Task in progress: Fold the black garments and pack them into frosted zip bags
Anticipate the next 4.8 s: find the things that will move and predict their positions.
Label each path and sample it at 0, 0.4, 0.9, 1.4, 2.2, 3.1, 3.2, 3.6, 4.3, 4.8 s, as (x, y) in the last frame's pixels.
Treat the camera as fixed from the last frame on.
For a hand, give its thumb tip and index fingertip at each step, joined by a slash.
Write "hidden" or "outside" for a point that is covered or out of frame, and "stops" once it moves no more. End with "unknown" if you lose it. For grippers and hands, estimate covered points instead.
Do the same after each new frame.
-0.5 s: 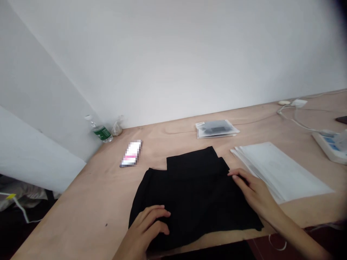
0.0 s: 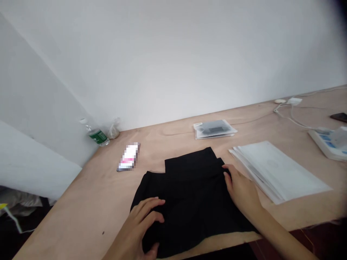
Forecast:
black garment: (189, 206) (185, 205) (184, 198) (171, 203) (186, 189) (188, 188) (186, 187) (193, 181) (189, 182) (190, 180)
left hand: (148, 240)/(160, 226) (145, 198)/(145, 206) (148, 185)/(144, 191) (130, 204)/(127, 207) (163, 192)/(158, 187) (173, 188)/(159, 177) (166, 186)/(149, 176) (190, 200)/(195, 184) (190, 207)/(201, 203) (201, 195)/(192, 172)
right hand: (227, 174)/(225, 168) (227, 174)/(225, 167) (226, 174)/(225, 165) (174, 202)/(168, 197) (183, 191)/(177, 184) (199, 182)/(195, 177) (205, 185)/(202, 180) (213, 178)/(209, 173) (202, 185)/(195, 171) (195, 190)/(191, 172)

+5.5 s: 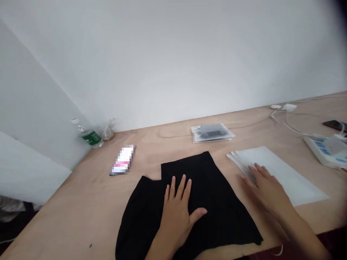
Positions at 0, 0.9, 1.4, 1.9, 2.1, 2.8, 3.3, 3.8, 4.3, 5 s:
black garment: (192, 190) (187, 201) (186, 199) (192, 196) (203, 197) (204, 182) (201, 179) (198, 190) stops
frosted zip bag: (281, 174) (188, 173) (178, 173) (166, 170) (167, 169) (185, 170) (198, 178) (195, 189) (197, 190) (196, 193)
right hand: (246, 177)/(249, 168) (202, 201)/(186, 188) (196, 184)/(201, 178) (200, 191)/(201, 176) (208, 200)/(207, 191) (203, 180)/(198, 173) (201, 182)/(196, 179) (207, 220)/(200, 207) (180, 196)/(183, 173) (176, 208)/(181, 179)

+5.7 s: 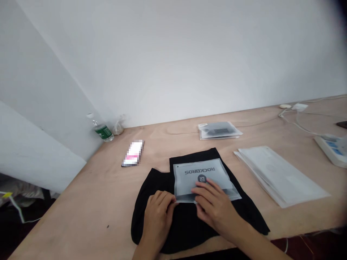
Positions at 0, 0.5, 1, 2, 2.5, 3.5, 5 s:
black garment: (205, 182) (205, 183) (204, 183) (202, 183) (204, 158) (217, 127) (218, 127)
black garment: (189, 220) (189, 220) (189, 220) (189, 220) (189, 220) (189, 220) (201, 195)
frosted zip bag: (205, 181) (204, 181) (204, 182) (201, 182) (202, 157) (217, 126) (217, 126)
left hand: (174, 200)/(175, 204) (174, 204)/(175, 204) (204, 181)/(202, 165) (191, 172)/(190, 162) (171, 161)/(173, 154) (184, 171)/(184, 165) (171, 179)/(174, 183)
right hand: (199, 202)/(194, 202) (244, 200)/(239, 198) (207, 178)/(201, 164) (207, 202)/(193, 180) (225, 164)/(209, 155) (221, 142)/(213, 133) (231, 171)/(224, 170)

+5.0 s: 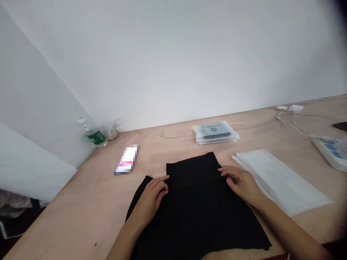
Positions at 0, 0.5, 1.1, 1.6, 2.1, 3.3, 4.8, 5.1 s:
black garment: (195, 213) (194, 218) (192, 216) (186, 213) (184, 210) (191, 208) (192, 191) (193, 189)
left hand: (165, 190)/(168, 193) (153, 255)/(159, 242) (137, 218)/(140, 219) (134, 205)/(129, 195) (127, 205)/(126, 203) (177, 215)/(176, 204) (190, 215)/(203, 203) (204, 215)/(205, 203)
right hand: (229, 179)/(222, 177) (252, 222)/(237, 208) (243, 193)/(239, 193) (238, 190)/(240, 177) (209, 209)/(201, 198) (204, 203)/(188, 192) (204, 185)/(207, 168) (206, 183)/(205, 165)

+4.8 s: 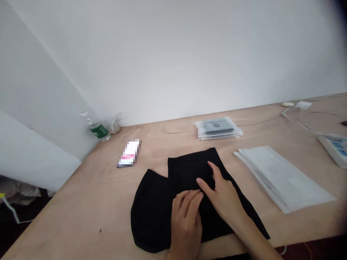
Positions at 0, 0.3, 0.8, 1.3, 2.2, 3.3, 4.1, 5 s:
black garment: (192, 184) (194, 182) (194, 183) (193, 183) (199, 186) (198, 194) (210, 202) (210, 186)
frosted zip bag: (284, 176) (284, 176) (284, 176) (284, 176) (286, 174) (178, 167) (171, 167) (187, 173)
left hand: (190, 207)/(204, 196) (204, 207)/(206, 195) (206, 206)/(217, 202) (210, 207)/(217, 204) (207, 208)/(198, 181) (167, 194)/(172, 177) (164, 191)/(166, 175) (185, 212)/(201, 180)
right hand: (205, 179)/(208, 163) (207, 177)/(206, 159) (205, 171)/(203, 157) (200, 186)/(197, 167) (251, 179)/(255, 172) (208, 177)/(212, 175) (219, 203)/(212, 190) (211, 184)/(210, 175)

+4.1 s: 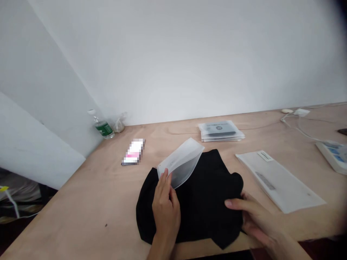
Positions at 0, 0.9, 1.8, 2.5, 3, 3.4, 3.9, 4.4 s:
black garment: (216, 199) (215, 184) hidden (203, 186) (202, 186) (202, 188) (203, 189) (199, 191)
frosted zip bag: (181, 162) (197, 169) (207, 178) (206, 184) (204, 184) (205, 185) (206, 188) (200, 190)
left hand: (170, 188)/(173, 172) (191, 207)/(207, 177) (200, 214)/(216, 201) (193, 201)/(197, 207) (190, 202)/(193, 205) (175, 215)/(181, 212) (171, 212)/(176, 217) (167, 212)/(173, 217)
right hand: (224, 199)/(217, 188) (216, 181)/(214, 174) unknown

